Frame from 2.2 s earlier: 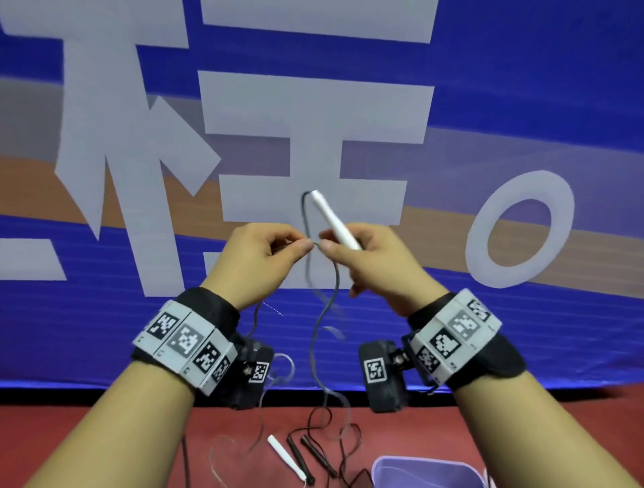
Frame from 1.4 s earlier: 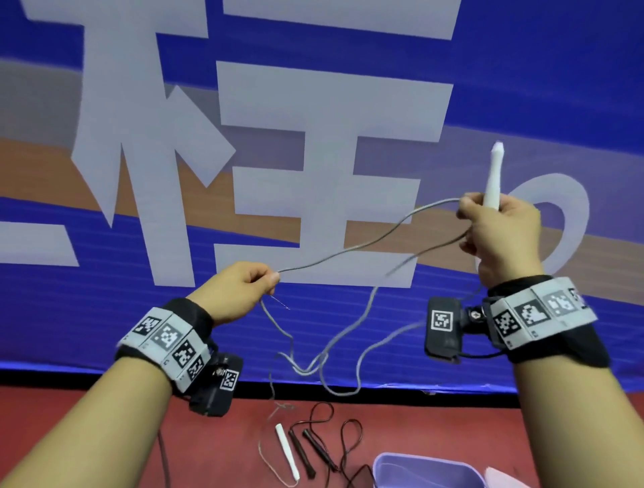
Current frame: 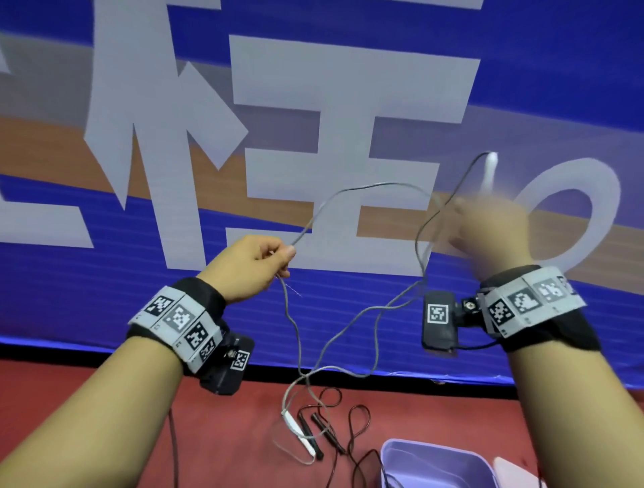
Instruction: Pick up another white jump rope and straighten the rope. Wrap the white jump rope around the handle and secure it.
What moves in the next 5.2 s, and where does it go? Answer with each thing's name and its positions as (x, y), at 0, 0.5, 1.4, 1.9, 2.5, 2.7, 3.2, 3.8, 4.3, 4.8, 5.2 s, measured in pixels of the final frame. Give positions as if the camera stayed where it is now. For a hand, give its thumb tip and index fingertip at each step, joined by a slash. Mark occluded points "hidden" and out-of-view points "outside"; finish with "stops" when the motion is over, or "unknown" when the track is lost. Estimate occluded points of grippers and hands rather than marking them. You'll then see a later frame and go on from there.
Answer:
white jump rope with grey cord: (487, 183) (348, 231) (500, 190) (350, 235) (527, 170) (500, 184) (335, 244) (484, 145) (424, 199) (323, 259) (346, 243)
left hand: (293, 245)/(285, 271) (343, 244)/(324, 268) (284, 259)/(288, 275) (332, 241)/(328, 258) (289, 294)/(285, 308) (275, 271)/(274, 287) (318, 250)/(318, 265) (290, 276)/(283, 292) (284, 270)/(291, 261) (312, 241)/(312, 234) (332, 239)/(335, 237)
right hand: (457, 202)/(462, 200) (338, 251)/(339, 253) (475, 198)/(478, 197) (339, 251)/(337, 257) (494, 171)/(494, 182) (469, 192)/(469, 195) (324, 258)/(322, 260) (448, 151)/(447, 161) (406, 203)/(402, 209) (321, 266)/(314, 265) (334, 257)/(327, 250)

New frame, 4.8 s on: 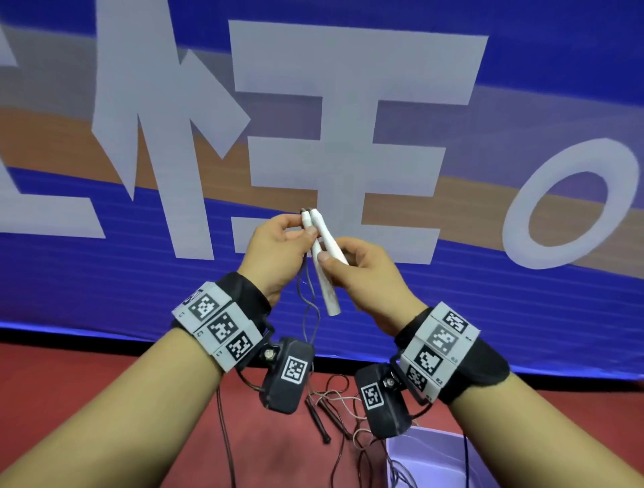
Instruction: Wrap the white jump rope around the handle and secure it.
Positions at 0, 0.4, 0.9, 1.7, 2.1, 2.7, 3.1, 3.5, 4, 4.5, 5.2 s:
white jump rope with grey cord: (324, 244) (347, 229) (348, 200) (332, 222) (312, 220) (263, 226) (276, 234) (287, 234) (302, 235) (345, 312) (327, 315)
left hand: (313, 227)/(314, 220) (332, 225)/(336, 223) (327, 238)/(342, 251) (327, 252)/(339, 268) (306, 242)/(322, 258) (267, 240)/(282, 254) (276, 251)/(290, 260) (281, 237)/(297, 262) (297, 251)/(304, 273) (330, 322)/(328, 341) (323, 329)/(308, 339)
right hand: (322, 251)/(315, 251) (335, 243)/(327, 236) (336, 209)/(333, 202) (317, 231)/(317, 225) (328, 256)/(327, 241) (306, 260)/(285, 246) (308, 274)/(286, 252) (304, 277)/(277, 261) (323, 294)/(319, 283) (341, 331)/(343, 324) (333, 298)/(346, 311)

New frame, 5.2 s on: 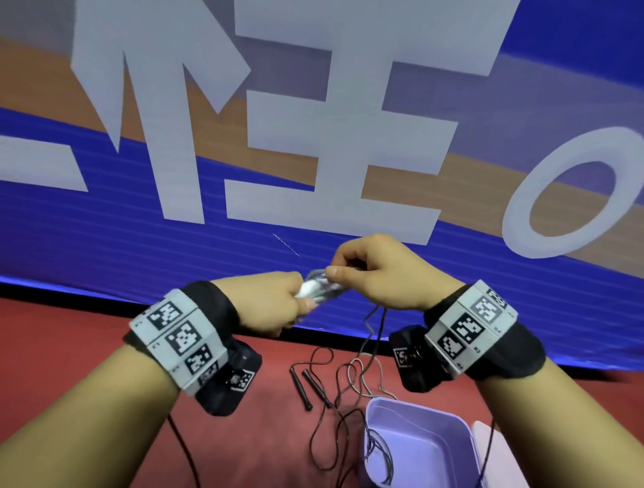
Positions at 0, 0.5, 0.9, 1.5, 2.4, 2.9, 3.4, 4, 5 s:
white jump rope with grey cord: (320, 287) (321, 241) (362, 297) (331, 305) (342, 269) (319, 356) (324, 273) (347, 318) (309, 281)
left hand: (315, 301)/(299, 309) (309, 250)/(304, 269) (341, 301)/(337, 318) (319, 306)/(306, 321) (318, 270)/(317, 295) (304, 351)/(286, 361) (306, 270)/(304, 294) (333, 320)/(319, 341) (288, 279)/(278, 296)
right hand: (328, 270)/(340, 284) (323, 283)/(319, 302) (337, 317)/(345, 308) (337, 284)/(334, 293) (331, 301)/(336, 326) (321, 330)/(341, 329) (350, 297)/(333, 279) (356, 328)/(360, 323) (322, 314)/(314, 323)

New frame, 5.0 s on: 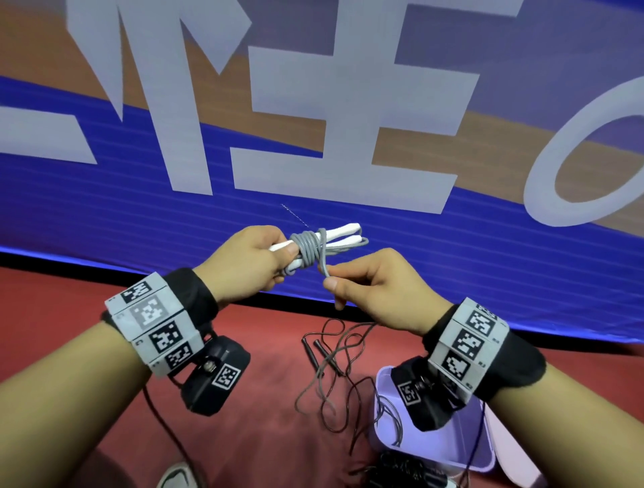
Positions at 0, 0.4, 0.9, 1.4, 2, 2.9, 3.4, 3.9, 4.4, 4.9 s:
white jump rope with grey cord: (316, 246) (314, 233) (340, 304) (325, 287) (317, 231) (319, 276) (323, 248) (326, 340) (304, 240) (323, 275)
left hand: (294, 244)/(284, 261) (291, 235)/(283, 252) (317, 294)/(301, 307) (308, 280)/(292, 293) (298, 228)/(291, 249) (297, 271)/(285, 286) (298, 244)/(294, 265) (305, 331)/(285, 342) (279, 235)/(273, 257) (297, 267)/(285, 292)
right hand: (329, 279)/(321, 288) (331, 276)/(319, 283) (358, 320)/(375, 320) (353, 274)/(354, 280) (338, 264)/(333, 290) (351, 265)/(369, 285) (346, 281)/(346, 301) (348, 334)/(388, 314) (355, 263)/(337, 249) (334, 310)/(332, 313)

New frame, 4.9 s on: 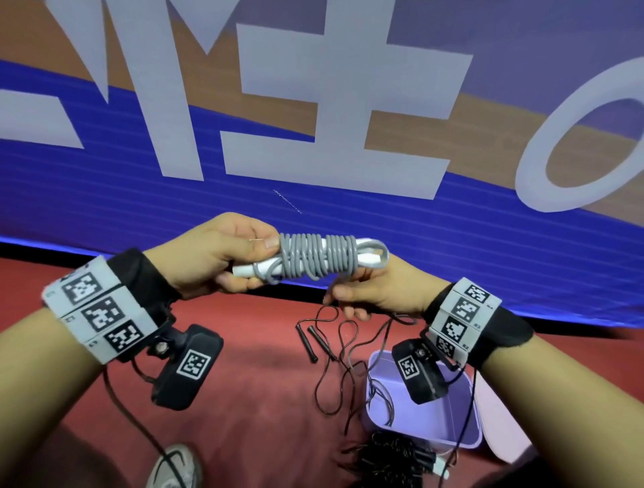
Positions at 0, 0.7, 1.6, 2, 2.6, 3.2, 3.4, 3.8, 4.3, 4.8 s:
white jump rope with grey cord: (312, 256) (321, 273) (325, 248) (325, 342) (317, 262) (321, 217) (335, 237) (330, 353) (320, 250) (328, 213)
left hand: (284, 246)/(274, 272) (307, 267)/(289, 283) (304, 240)/(292, 269) (311, 329)/(289, 340) (299, 259)/(283, 267) (293, 212)/(295, 238) (309, 231)/(307, 258) (317, 335)/(293, 347) (304, 243)/(297, 266) (302, 221)/(318, 242)
right hand: (324, 292)/(322, 294) (335, 260)/(338, 267) (319, 285)/(315, 300) (332, 319)/(341, 310) (331, 264)/(345, 271) (308, 269)/(299, 289) (299, 278)/(299, 306) (312, 321)/(343, 307) (326, 257)/(334, 277) (346, 229)/(334, 247)

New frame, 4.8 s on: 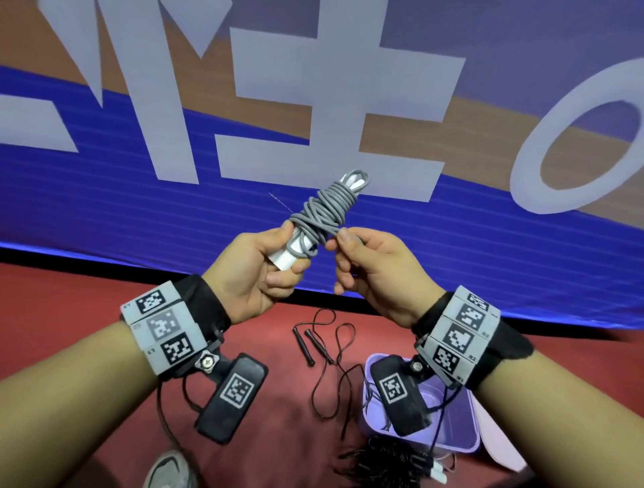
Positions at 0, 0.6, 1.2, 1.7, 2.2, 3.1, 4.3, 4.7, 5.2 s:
white jump rope with grey cord: (320, 216) (331, 242) (315, 241) (317, 242) (319, 248) (329, 249) (325, 258) stops
left hand: (294, 224)/(310, 245) (307, 264)/(316, 257) (308, 241)/(303, 219) (309, 240)/(293, 231) (314, 251)/(311, 246) (320, 259)/(309, 255) (320, 266)/(305, 255) stops
right hand: (339, 232)/(326, 250) (329, 251)/(331, 268) (318, 252)/(331, 239) (327, 242)/(329, 233) (329, 248)/(335, 246) (328, 254)/(343, 235) (324, 261)/(328, 258) (329, 268)/(323, 252) (323, 263)/(326, 254)

